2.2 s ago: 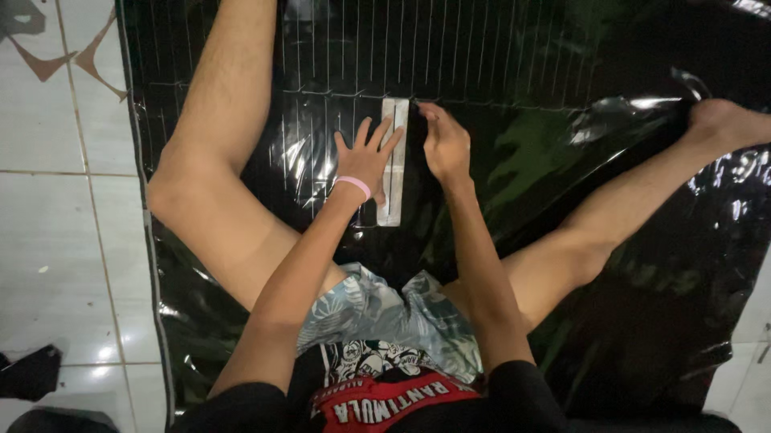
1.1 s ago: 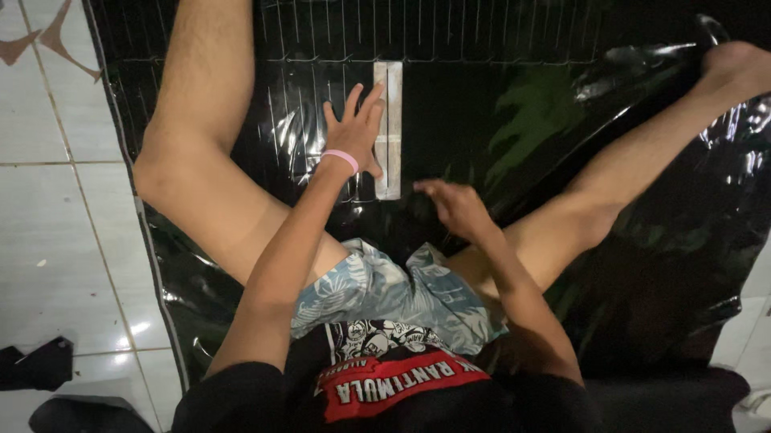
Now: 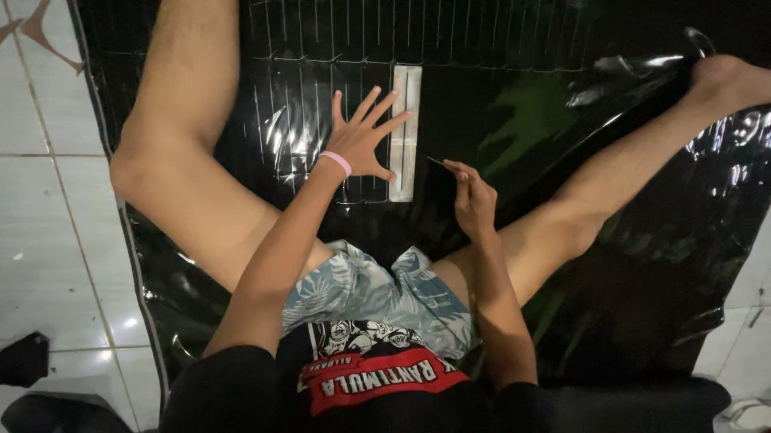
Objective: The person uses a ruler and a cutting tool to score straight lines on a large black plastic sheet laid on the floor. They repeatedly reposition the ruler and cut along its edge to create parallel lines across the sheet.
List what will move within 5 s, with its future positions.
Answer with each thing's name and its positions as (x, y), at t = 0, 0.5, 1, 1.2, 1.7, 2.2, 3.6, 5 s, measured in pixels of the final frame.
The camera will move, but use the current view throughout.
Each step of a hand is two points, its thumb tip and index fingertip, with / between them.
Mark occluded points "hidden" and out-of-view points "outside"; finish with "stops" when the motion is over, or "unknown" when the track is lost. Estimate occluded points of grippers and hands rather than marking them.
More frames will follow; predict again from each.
pale slotted ruler template: (405, 133) (405, 131) (404, 132) (405, 132) (404, 131) (404, 131) (417, 127) (424, 127)
thin pointed scoring tool: (443, 164) (446, 160) (447, 159) (447, 157) (447, 113) hidden (432, 167) (466, 94)
left hand: (389, 186)/(410, 114) (390, 185)/(410, 114) (391, 186)/(410, 113) (391, 185)/(411, 113) (391, 186)/(408, 113) (391, 183)/(408, 110) (404, 182)/(425, 109) (411, 180)/(431, 107)
right hand: (461, 170)/(452, 161) (465, 166)/(456, 158) (464, 164)/(456, 156) (466, 162)/(458, 153) (461, 121)/(454, 110) (429, 180)/(417, 162) (447, 177)/(438, 167) (479, 100)/(472, 87)

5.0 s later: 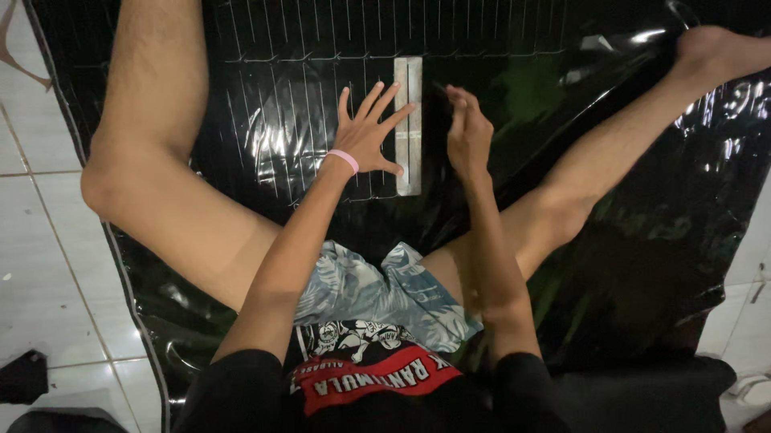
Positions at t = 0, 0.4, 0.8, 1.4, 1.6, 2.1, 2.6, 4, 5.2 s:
thin pointed scoring tool: (447, 91) (439, 144) (432, 191) (429, 174) (428, 168) (447, 165) (443, 166) hidden (419, 190)
left hand: (400, 181)/(414, 106) (404, 178)/(415, 102) (406, 177)/(417, 101) (398, 175)/(402, 89) (404, 179)/(416, 107) (408, 177)/(422, 104) (401, 173)/(415, 98) (406, 179)/(421, 102) (407, 175)/(405, 89)
right hand: (461, 96)/(453, 84) (443, 188)/(428, 166) (451, 210)/(435, 193) (431, 198)/(415, 187) (443, 180)/(435, 168) (465, 172)/(455, 163) (463, 173)/(454, 163) (438, 116)/(433, 102) (433, 194)/(420, 188)

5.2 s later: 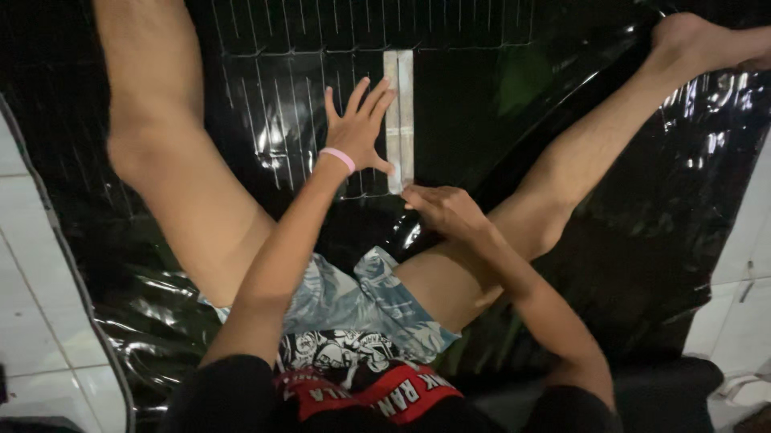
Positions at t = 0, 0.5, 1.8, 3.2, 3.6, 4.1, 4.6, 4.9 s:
pale slotted ruler template: (400, 121) (409, 128) (409, 116) (407, 111) (417, 116) (425, 114) stops
thin pointed scoring tool: (405, 191) (456, 136) (451, 70) hidden (449, 145) (458, 153) stops
left hand: (392, 175)/(391, 88) (397, 180)/(412, 106) (399, 172)/(410, 97) (396, 168)/(393, 77) (410, 170)/(424, 96) (415, 169)/(430, 95) stops
right hand: (418, 196)/(405, 190) (475, 143)/(465, 128) (464, 77)/(457, 65) (420, 108)/(413, 98) (467, 158)/(458, 145) (477, 159)/(468, 149) stops

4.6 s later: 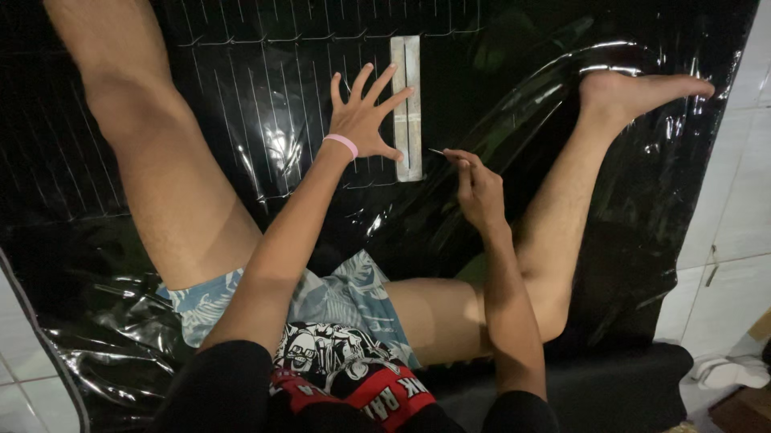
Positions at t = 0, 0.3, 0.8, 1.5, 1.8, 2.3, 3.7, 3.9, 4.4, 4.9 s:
pale slotted ruler template: (407, 108) (407, 106) (411, 105) (412, 107) (413, 107) (413, 113) (427, 110) (423, 103) stops
thin pointed scoring tool: (445, 153) (445, 150) (455, 74) (427, 182) (446, 177) hidden hidden hidden hidden hidden
left hand: (399, 166)/(412, 90) (401, 167)/(413, 91) (401, 164)/(416, 87) (405, 162)/(417, 84) (406, 163)/(418, 84) (403, 166)/(404, 77) (412, 153)/(412, 77) stops
right hand: (461, 158)/(452, 148) (461, 156)/(452, 147) (468, 85)/(458, 73) (441, 197)/(428, 182) (459, 188)/(445, 175) (434, 133)/(418, 124) (427, 176)/(443, 128) (424, 173)/(438, 123) (427, 181)/(439, 124) (428, 180)/(438, 125)

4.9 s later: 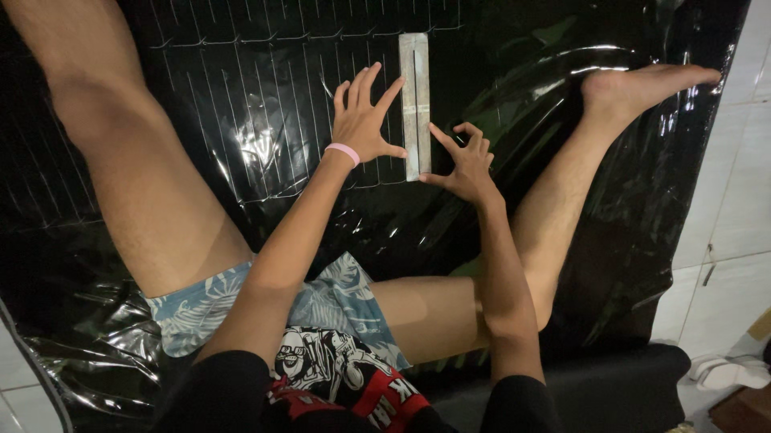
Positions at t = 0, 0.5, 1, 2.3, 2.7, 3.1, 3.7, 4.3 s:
pale slotted ruler template: (416, 107) (415, 107) (415, 107) (415, 108) (417, 106) (415, 106) (418, 106) (440, 105)
thin pointed scoring tool: hidden hidden hidden (437, 47) (437, 185) (448, 175) (462, 153) (477, 131)
left hand: (406, 163)/(403, 78) (407, 168)/(402, 77) (405, 168)/(399, 81) (403, 168)/(421, 79) (405, 166)/(421, 78) (407, 164)/(420, 77) (408, 164)/(408, 74) (430, 164)/(445, 82)
right hand: (421, 186)/(431, 130) (419, 185)/(430, 130) (418, 186)/(429, 131) (451, 53)/(441, 41) (451, 198)/(441, 185) (462, 185)/(451, 170) (444, 187)/(429, 172) (494, 138)/(486, 126)

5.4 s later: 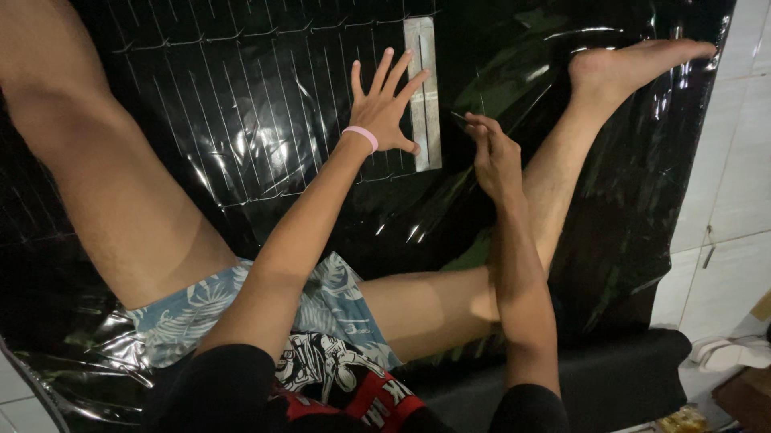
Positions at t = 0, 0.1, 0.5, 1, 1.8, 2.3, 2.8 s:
pale slotted ruler template: (424, 95) (423, 95) (423, 96) (421, 95) (424, 97) (423, 129) (339, 137)
thin pointed scoring tool: (465, 119) (463, 115) (455, 34) (450, 175) (482, 136) (501, 114) (524, 91)
left hand: (418, 158)/(426, 70) (418, 157)/(425, 71) (417, 160)/(425, 75) (414, 159)/(422, 74) (415, 158)/(410, 62) (409, 180)/(433, 115) (348, 116)/(360, 113)
right hand: (478, 125)/(471, 113) (479, 122)/(472, 111) (471, 40)/(462, 31) (459, 179)/(448, 168) (444, 81)/(432, 65) (526, 116)/(508, 109) (556, 99)/(540, 90)

